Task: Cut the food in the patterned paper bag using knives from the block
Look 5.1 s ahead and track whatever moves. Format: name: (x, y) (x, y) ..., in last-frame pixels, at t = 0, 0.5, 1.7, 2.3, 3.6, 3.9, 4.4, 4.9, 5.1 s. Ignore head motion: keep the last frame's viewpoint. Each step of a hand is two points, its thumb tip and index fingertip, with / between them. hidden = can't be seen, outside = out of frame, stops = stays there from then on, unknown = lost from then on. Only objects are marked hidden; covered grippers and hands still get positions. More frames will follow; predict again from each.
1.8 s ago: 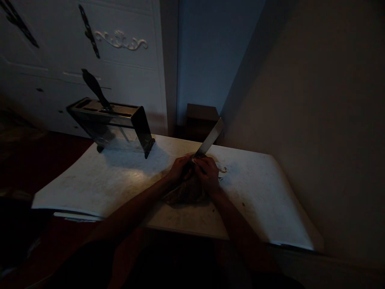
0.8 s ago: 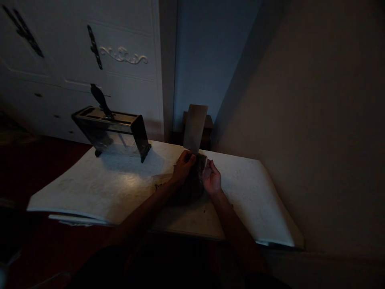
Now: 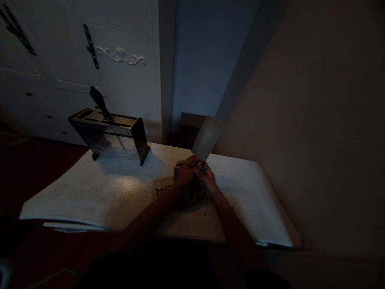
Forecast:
cleaver with black handle: (205, 144) (210, 146) (225, 151) (215, 148) (210, 152) (212, 151) (206, 152) (203, 152) (198, 150)
patterned cloth-like bag: (189, 189) (189, 192) (199, 189) (195, 189) (189, 190) (187, 191) (184, 191) (185, 194) (187, 193)
left hand: (201, 164)/(199, 162) (202, 162)/(203, 163) (211, 180)/(212, 180) (204, 173)/(206, 174) (201, 171)/(203, 167) (209, 179)/(206, 169) (207, 183)/(205, 176) (200, 180)/(203, 174) (195, 176)/(197, 172)
right hand: (196, 171)/(197, 161) (198, 167)/(201, 162) (220, 161)/(214, 163) (212, 163)/(206, 165) (209, 161)/(208, 163) (211, 162)/(209, 163) (206, 165)/(204, 164) (204, 165)/(201, 162) (200, 168)/(200, 162)

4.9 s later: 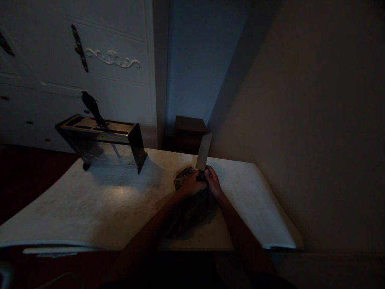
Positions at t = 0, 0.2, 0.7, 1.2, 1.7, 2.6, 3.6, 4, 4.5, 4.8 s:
cleaver with black handle: (203, 157) (199, 155) (198, 149) (196, 147) (197, 155) (141, 169) (181, 184) (184, 184) (182, 173) (142, 168)
left hand: (202, 186)/(204, 179) (196, 181)/(198, 178) (190, 175)/(195, 170) (193, 167)/(192, 170) (189, 177)/(186, 169) (95, 197)/(110, 180) (167, 183)/(165, 180) (172, 180)/(172, 168) (173, 147)/(168, 146) (120, 90)/(129, 108)
right hand: (205, 170)/(201, 167) (201, 174)/(201, 167) (206, 171)/(206, 170) (212, 168)/(216, 166) (208, 170)/(210, 167) (205, 173)/(207, 171) stops

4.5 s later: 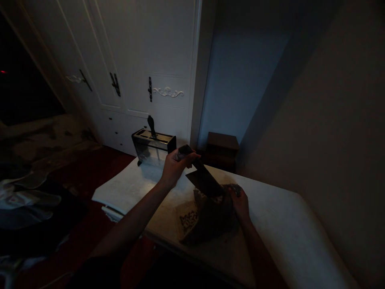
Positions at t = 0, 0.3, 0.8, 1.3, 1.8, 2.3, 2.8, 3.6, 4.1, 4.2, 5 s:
cleaver with black handle: (202, 176) (172, 162) (125, 119) (135, 107) (146, 114) (150, 116) (151, 123) (155, 141) (158, 146) stops
left hand: (196, 154)/(194, 153) (169, 117)/(172, 126) (113, 45)/(125, 72) (124, 34)/(135, 60) (146, 57)/(151, 76) (153, 63)/(158, 77) (153, 80)/(157, 91) (159, 110)/(162, 116) (162, 119)/(163, 125) (162, 120)/(164, 126) (162, 122)/(164, 127)

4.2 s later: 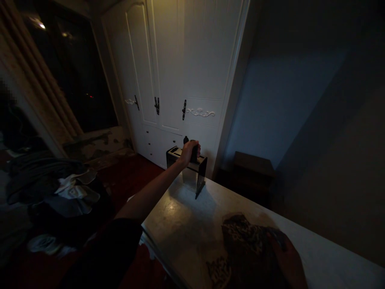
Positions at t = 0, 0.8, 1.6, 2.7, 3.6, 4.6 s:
honing steel with black handle: (186, 141) (186, 141) (186, 141) (186, 154) (182, 134) (177, 138)
left hand: (198, 141)/(198, 147) (197, 143)/(198, 147) (193, 146)/(194, 150) (187, 147)/(186, 143) (184, 123)/(181, 120) (187, 111)/(182, 104)

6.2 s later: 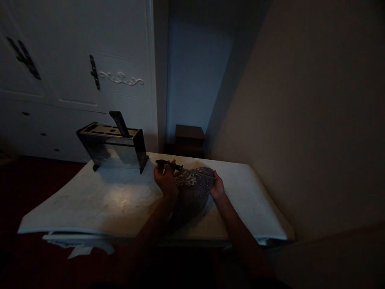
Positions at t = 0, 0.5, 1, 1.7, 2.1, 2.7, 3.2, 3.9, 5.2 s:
honing steel with black handle: (183, 169) (182, 177) (189, 185) (201, 175) (203, 170) (206, 173) (204, 176) (203, 174) (192, 171)
left hand: (167, 162)/(164, 163) (166, 176)/(162, 179) (179, 191)/(175, 190) (194, 183)/(193, 179) (194, 182)/(193, 181) (194, 183)/(192, 179) (193, 184)/(192, 179) (194, 178)/(193, 178) (179, 172)/(180, 168)
right hand: (213, 168)/(205, 171) (219, 170)/(210, 169) (225, 170)/(216, 169) (211, 180)/(208, 168) (199, 179)/(201, 170) (201, 177)/(204, 170) (202, 176)/(205, 171) (203, 175)/(206, 170) (211, 172)/(214, 169)

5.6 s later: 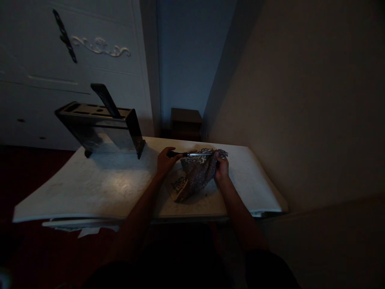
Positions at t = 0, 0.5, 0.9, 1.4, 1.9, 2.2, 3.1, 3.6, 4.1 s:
honing steel with black handle: (192, 155) (189, 153) (184, 152) (185, 153) (187, 152) (189, 153) (206, 156) (209, 157) (211, 163)
patterned cloth-like bag: (196, 173) (197, 173) (196, 172) (197, 173) (197, 172) (197, 172) (193, 180) stops
left hand: (182, 155)/(176, 149) (177, 148)/(173, 149) (171, 149)/(165, 146) (171, 145)/(166, 152) (175, 151)/(170, 147) (177, 154)/(173, 151) (188, 156)/(188, 160) (189, 156)/(190, 160) (189, 161)/(188, 158)
right hand: (215, 153)/(217, 153) (215, 153)/(216, 153) (213, 153)/(217, 151) (217, 153)/(219, 149) (217, 153)/(218, 152) (216, 152)/(216, 152) (199, 160)/(199, 156) (201, 163)/(200, 158) (202, 163)/(201, 156)

